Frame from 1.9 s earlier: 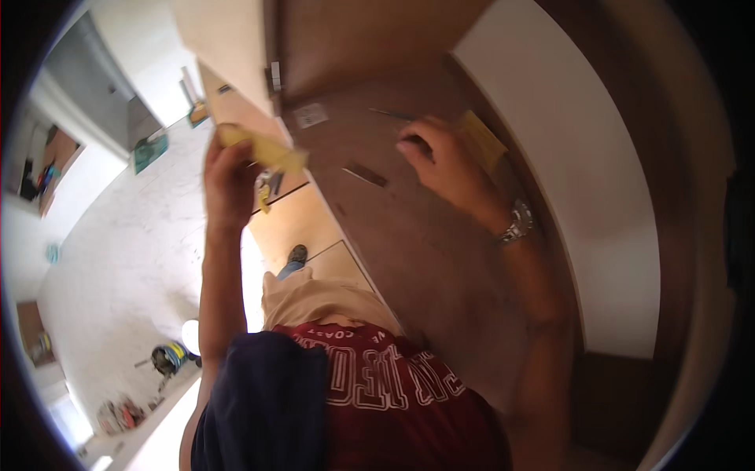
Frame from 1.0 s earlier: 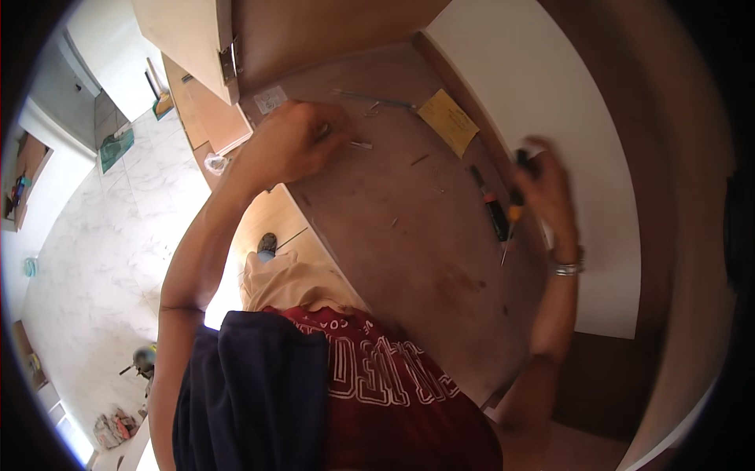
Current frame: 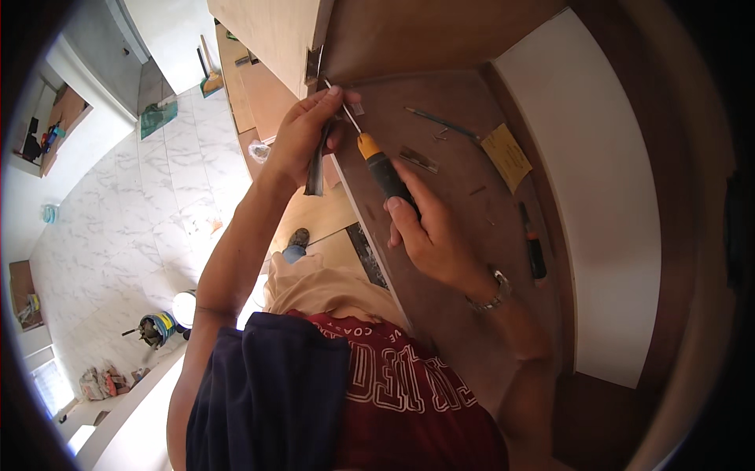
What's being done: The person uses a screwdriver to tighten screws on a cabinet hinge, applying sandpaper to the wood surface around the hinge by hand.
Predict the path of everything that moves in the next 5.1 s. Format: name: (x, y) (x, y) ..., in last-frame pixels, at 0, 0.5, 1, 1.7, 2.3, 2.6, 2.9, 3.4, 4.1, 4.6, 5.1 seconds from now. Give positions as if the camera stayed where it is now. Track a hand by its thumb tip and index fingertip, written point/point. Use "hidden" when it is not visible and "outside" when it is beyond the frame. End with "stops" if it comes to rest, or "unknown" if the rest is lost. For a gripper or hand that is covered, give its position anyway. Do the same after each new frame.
screwdriver with black and yellow handle: (372, 152) (375, 144) (380, 138) (377, 139) (387, 146) (454, 157) (462, 154) (470, 148) stops
narrow folded strip of yellow sandpaper: (316, 167) (317, 164) (314, 167) (302, 157) (303, 155) (315, 154) (323, 153) (320, 151) (326, 159) (324, 167) (331, 153)
light plywood cabinet door: (269, 35) (269, 35) (269, 35) (257, 23) (258, 26) (251, 35) (242, 31) (233, 25) (251, 27) (260, 24) (254, 23)
left hand: (337, 89)/(358, 102) (339, 84)/(357, 98) (333, 84)/(351, 94) (318, 98)/(310, 83) (318, 97)/(308, 77) (325, 95)/(311, 81) (330, 94)/(313, 80) (329, 92)/(320, 79) (339, 102)/(329, 87) (319, 105)/(298, 98) (335, 90)/(324, 93)
right hand: (394, 204)/(391, 167) (398, 197)/(394, 161) (390, 183)/(402, 140) (390, 176)/(396, 140) (403, 176)/(412, 148) (458, 184)/(467, 161) (461, 162)/(470, 143) (326, 78)/(338, 71) (334, 89)/(347, 81) (336, 90)/(347, 86) (349, 114)/(358, 92)

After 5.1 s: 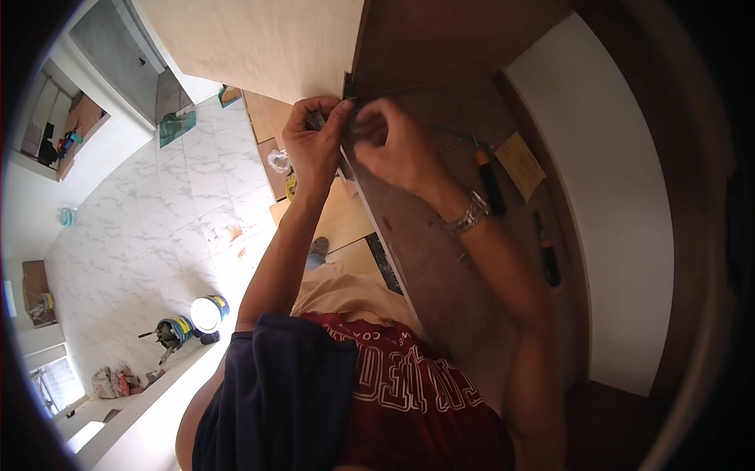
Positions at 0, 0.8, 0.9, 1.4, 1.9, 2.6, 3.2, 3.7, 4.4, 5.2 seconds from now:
narrow folded strip of yellow sandpaper: (346, 167) (406, 71) (399, 72) (384, 64) (391, 68) (383, 67) (376, 63) (372, 64) (374, 64) (386, 58)
left hand: (347, 104)/(337, 108) (353, 99)/(342, 104) (354, 99)/(342, 103) (352, 98)/(340, 102) (347, 102)/(339, 104) (349, 102)/(338, 104) (351, 102)/(339, 104) (349, 108)/(343, 106) (353, 109)/(348, 102) (362, 109)/(359, 96)
right hand: (361, 129)/(370, 107) (395, 85)/(399, 85) (389, 87)/(394, 86) (378, 87)/(378, 94) (377, 84)/(371, 83) (375, 87)/(372, 92) (370, 91)/(371, 90) (369, 105)/(369, 107) (366, 100)/(371, 99) (375, 90)/(379, 91)

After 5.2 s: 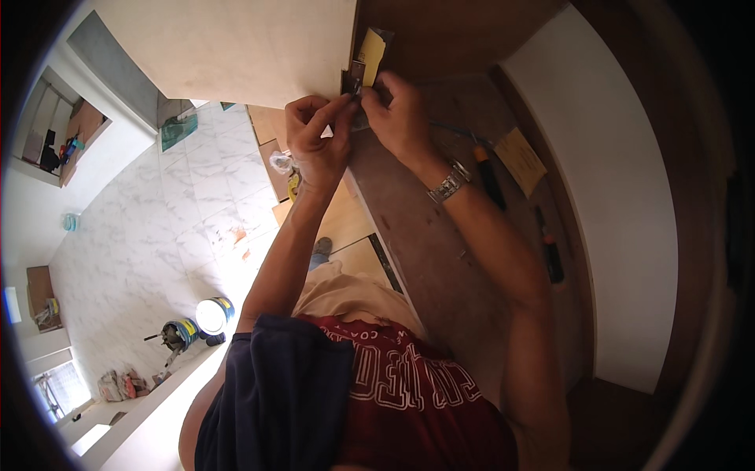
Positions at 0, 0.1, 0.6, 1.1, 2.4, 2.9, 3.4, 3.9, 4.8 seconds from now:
left hand: (351, 109)/(346, 96) (349, 109)/(345, 97) (342, 109)/(344, 95) (344, 107)/(341, 101) (341, 103)/(345, 93) (344, 103)/(342, 94) (342, 103)/(339, 92) (344, 106)/(341, 97) (335, 111)/(342, 94)
right hand: (362, 89)/(368, 90) (361, 89)/(368, 88) (358, 93)/(359, 92) (358, 89)/(358, 90) (355, 90)/(353, 86) (356, 89)/(354, 90) (353, 93)/(352, 94) (356, 88)/(353, 93) (342, 105)/(341, 96)

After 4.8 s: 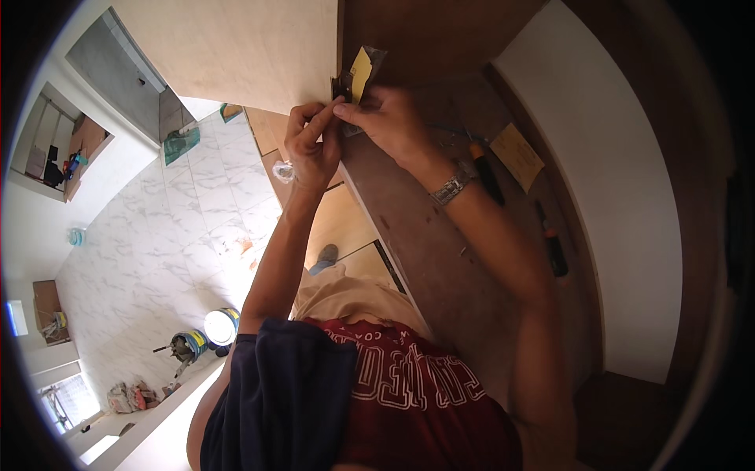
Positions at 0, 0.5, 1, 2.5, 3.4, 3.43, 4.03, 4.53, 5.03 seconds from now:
left hand: (335, 116)/(340, 99) (345, 113)/(336, 103) (348, 110)/(342, 103) (342, 108)/(339, 98) (342, 111)/(341, 101) (342, 111)/(340, 102) (350, 109)/(344, 99) stops
right hand: (341, 110)/(340, 101) (352, 100)/(357, 102) (356, 97)/(356, 93) (353, 99)/(359, 97) (352, 99)/(369, 104) (351, 98)/(368, 103) (357, 96)/(362, 92) stops

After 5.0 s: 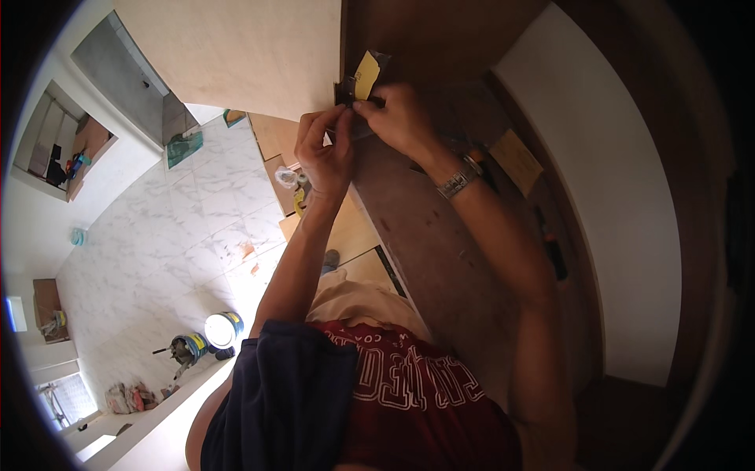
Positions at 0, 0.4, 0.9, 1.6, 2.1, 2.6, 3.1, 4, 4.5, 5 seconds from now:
narrow folded strip of yellow sandpaper: (368, 75) (369, 77) (357, 70) (353, 67) (354, 64) (348, 63) (349, 64) (358, 68) (342, 63) (345, 55)
light plywood cabinet door: (238, 54) (239, 56) (236, 54) (227, 57) (222, 57) (207, 57) (205, 57) (197, 58) (192, 66) (188, 61)
left hand: (346, 116)/(344, 106) (341, 118)/(341, 108) (348, 115)/(341, 108) (337, 113)/(335, 106) (315, 112)/(303, 98) (296, 119)/(300, 106) (298, 120)/(295, 103) (289, 119)/(288, 101) (292, 118)/(293, 104) (296, 118)/(293, 105)
right hand: (356, 106)/(364, 104) (354, 104)/(356, 107) (353, 103)/(363, 105) (345, 97)/(356, 101) (347, 96)/(346, 96) (339, 97)/(341, 98) (338, 95)/(349, 90) (336, 105)/(345, 89) (336, 100)/(348, 86) (334, 97)/(339, 92)

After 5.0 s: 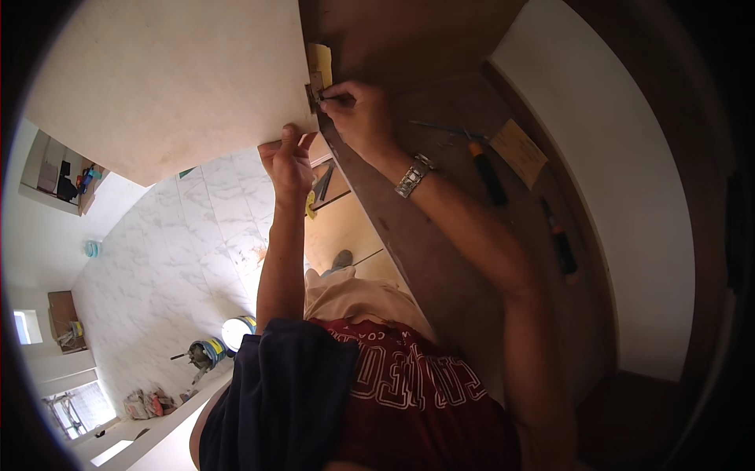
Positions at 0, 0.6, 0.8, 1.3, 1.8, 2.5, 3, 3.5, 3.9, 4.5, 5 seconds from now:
screwdriver with black and yellow handle: (477, 151) (477, 151) (477, 151) (477, 151) (477, 151) (477, 151) (477, 151) (477, 151) (477, 151) (477, 153) (379, 178)
right hand: (322, 102)/(327, 96) (315, 101)/(324, 97) (317, 101)/(324, 99) (317, 100)/(320, 99) (320, 108)/(330, 111) (318, 102)/(330, 108) (318, 107)/(329, 114) (327, 62)/(336, 53) (330, 61)/(337, 52) (485, 181)/(496, 156) (394, 216)/(391, 179)

